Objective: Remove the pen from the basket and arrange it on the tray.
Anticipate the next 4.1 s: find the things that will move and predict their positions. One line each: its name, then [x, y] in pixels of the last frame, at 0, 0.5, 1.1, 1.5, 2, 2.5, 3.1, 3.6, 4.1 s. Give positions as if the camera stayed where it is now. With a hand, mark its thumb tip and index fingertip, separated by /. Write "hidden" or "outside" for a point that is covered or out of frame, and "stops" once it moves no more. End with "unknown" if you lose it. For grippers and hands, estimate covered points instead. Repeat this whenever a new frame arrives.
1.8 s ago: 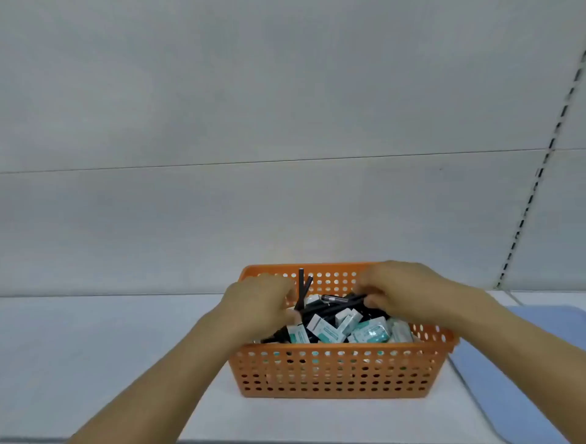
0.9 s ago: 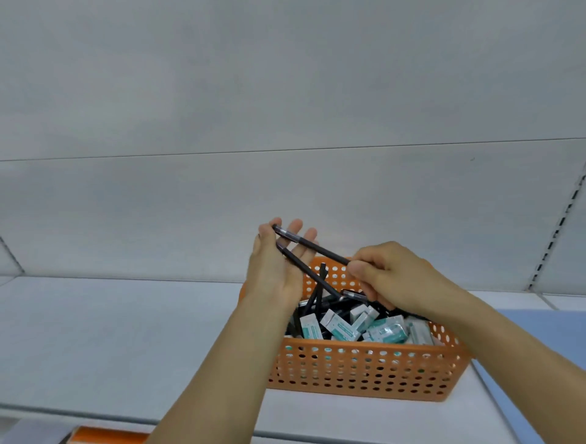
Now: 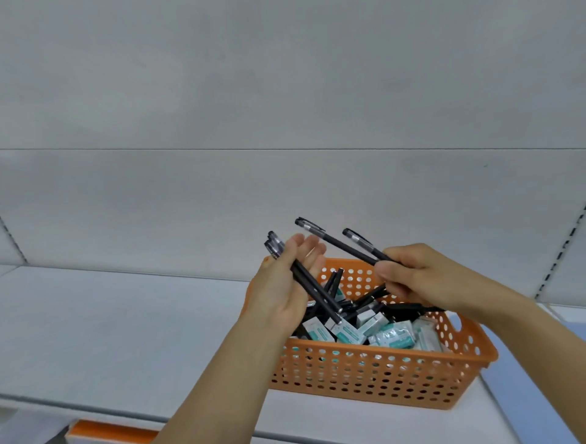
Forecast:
bunch of black pens: [302, 276] [290, 272] [248, 274] [254, 283] [305, 287] [313, 255] [397, 242] outside outside
left hand: [297, 242]/[311, 240] [275, 245]/[294, 242] [240, 247]/[246, 249] [242, 251]/[249, 253] [297, 251]/[310, 248] [316, 224]/[310, 215] [432, 236]/[428, 223] outside outside
right hand: [373, 264]/[392, 289] [302, 246]/[305, 257] [345, 307]/[337, 299] [346, 314]/[360, 313] [352, 266]/[360, 290] [380, 237]/[336, 255] [370, 261]/[366, 237] outside outside

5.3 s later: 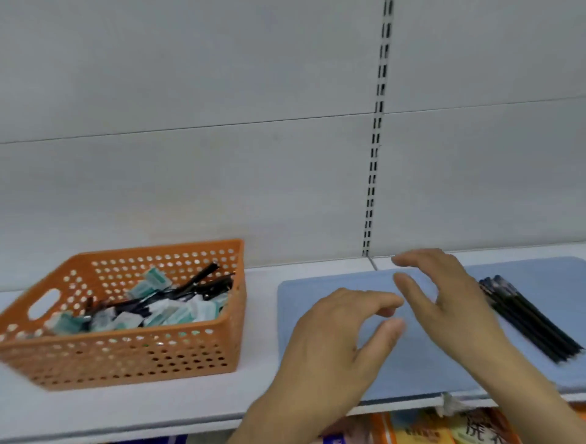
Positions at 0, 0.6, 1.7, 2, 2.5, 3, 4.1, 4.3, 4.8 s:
bunch of black pens: hidden hidden [62, 249] [24, 261] [82, 267] [83, 266] [49, 269] [71, 271] [25, 245]
left hand: [409, 319]/[407, 296] [103, 288]/[111, 288] [40, 218]/[59, 211] [4, 229]/[15, 225] [90, 232]/[113, 234] [84, 234]/[100, 232] [41, 239]/[56, 236] [62, 233]/[90, 234] [38, 205]/[55, 196]
right hand: [398, 273]/[389, 260] [210, 282]/[206, 279] [106, 234]/[101, 264] [162, 296]/[178, 301] [113, 237]/[129, 249] [148, 166]/[149, 177] [169, 224]/[180, 245] [142, 235]/[142, 259] [130, 232]/[77, 237]

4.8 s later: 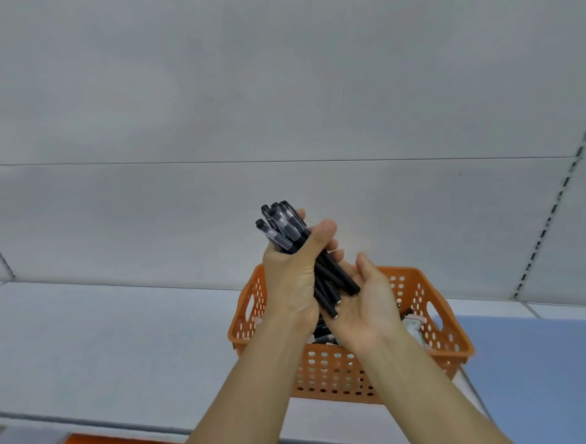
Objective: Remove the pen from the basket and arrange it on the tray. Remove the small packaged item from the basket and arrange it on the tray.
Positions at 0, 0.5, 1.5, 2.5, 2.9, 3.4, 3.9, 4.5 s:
bunch of black pens: [307, 256] [415, 299] outside outside outside stops
left hand: [336, 224]/[311, 214] [455, 290]/[460, 290] outside outside outside [515, 345]/[515, 344] [249, 294]/[247, 293] [235, 295]/[238, 282]
right hand: [356, 253]/[314, 252] [418, 262]/[386, 250] outside outside outside [487, 315]/[477, 318] [430, 306]/[436, 315] [439, 305]/[435, 306]

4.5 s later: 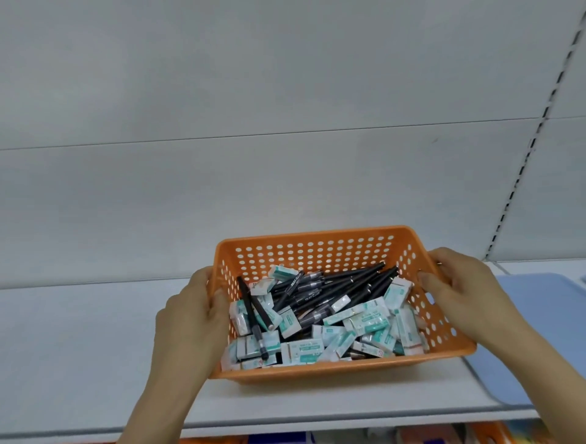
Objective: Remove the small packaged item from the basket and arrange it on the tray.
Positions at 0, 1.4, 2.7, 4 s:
orange perforated plastic basket: [330, 309] [316, 285] stops
white and teal packaged erasers: hidden [302, 259] [508, 336] [471, 323]
white and teal packaged erasers: hidden [360, 246] [526, 310] [451, 302]
left hand: [215, 281]/[217, 268] [299, 255]/[301, 246] [518, 355]/[510, 315] [526, 330]/[518, 297]
right hand: [423, 271]/[419, 272] [356, 253]/[362, 245] [534, 296]/[530, 309] [485, 269]/[473, 268]

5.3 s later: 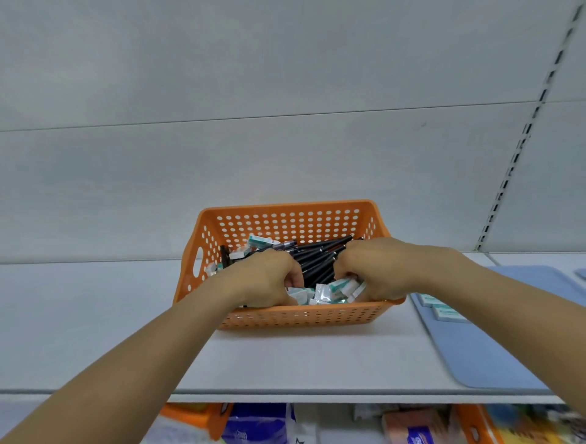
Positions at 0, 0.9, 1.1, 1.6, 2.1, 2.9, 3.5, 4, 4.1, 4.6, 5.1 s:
white and teal packaged erasers: hidden [498, 289] [499, 315] [456, 280] [453, 281] [475, 352] [483, 358] stops
white and teal packaged erasers: hidden [504, 274] [522, 304] [522, 302] [522, 302] [522, 302] [522, 302] [511, 300] [505, 297] [479, 289] [493, 299]
left hand: [301, 301]/[306, 287] [501, 277]/[494, 254] [503, 308]/[494, 296] [456, 273]/[447, 263] [451, 283]/[448, 272] [478, 353]/[474, 335] [490, 316]/[454, 278] [473, 304]/[445, 276] [473, 304]/[444, 273] [472, 303]/[443, 267] [466, 280]/[466, 273]
right hand: [350, 300]/[346, 288] [488, 276]/[493, 280] [507, 300]/[517, 307] [481, 316]/[485, 314] [468, 336]/[463, 317] [521, 357]/[515, 342] [495, 309]/[522, 290] [509, 314]/[501, 280] [506, 310]/[499, 285] [485, 301]/[471, 284] [502, 307]/[487, 295]

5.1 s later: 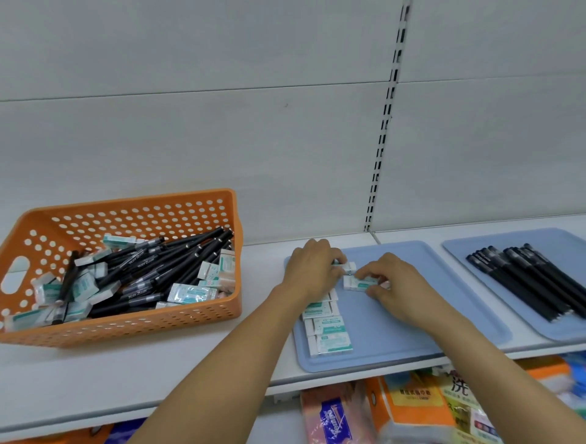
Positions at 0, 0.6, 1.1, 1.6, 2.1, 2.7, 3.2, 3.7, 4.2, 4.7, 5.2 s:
white and teal packaged erasers: [357, 279] [345, 284] stops
white and teal packaged erasers: hidden hidden hidden [202, 292] [195, 289] [195, 287] [192, 213] [302, 255] [309, 278] [297, 281] [315, 288]
white and teal packaged eraser: hidden hidden hidden hidden [204, 247] [251, 234] [284, 233] [367, 308] [375, 311] [359, 312] [359, 315]
left hand: [340, 262]/[344, 255] [329, 272]/[328, 255] [200, 251]/[215, 241] [188, 302]/[202, 281] [189, 301]/[193, 292] [195, 303]/[199, 288] [196, 206]/[207, 207] [310, 248]/[323, 256] [313, 270]/[325, 276] [309, 275]/[316, 276] [325, 291]/[333, 280]
right hand: [367, 285]/[356, 275] [354, 296]/[347, 287] [207, 258]/[203, 246] [227, 264]/[220, 263] [202, 236]/[198, 228] [246, 231]/[244, 221] [285, 248]/[276, 228] [359, 286]/[374, 298] [389, 318]/[370, 297] [361, 315]/[351, 296] [361, 302]/[363, 321]

